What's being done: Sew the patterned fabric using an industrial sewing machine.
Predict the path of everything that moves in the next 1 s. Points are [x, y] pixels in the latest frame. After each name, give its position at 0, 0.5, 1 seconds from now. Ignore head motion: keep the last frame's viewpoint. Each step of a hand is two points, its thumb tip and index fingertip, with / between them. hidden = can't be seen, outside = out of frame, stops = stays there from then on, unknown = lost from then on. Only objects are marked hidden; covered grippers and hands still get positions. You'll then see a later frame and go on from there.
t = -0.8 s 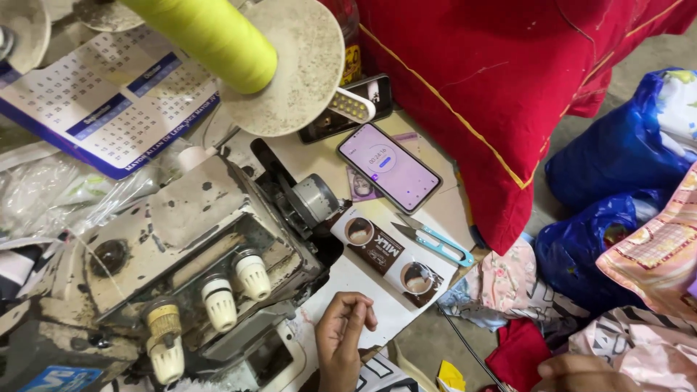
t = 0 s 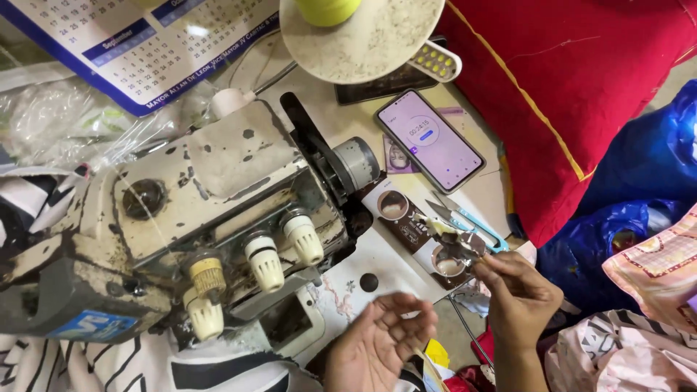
chocolate piece in crumpled foil wrapper: [458, 243] [484, 232] [480, 240]
left hand: [373, 305]/[411, 300] [346, 287]/[372, 261] [358, 290]/[379, 262]
right hand: [476, 266]/[488, 257] [497, 255]/[508, 245] [492, 257]/[505, 245]

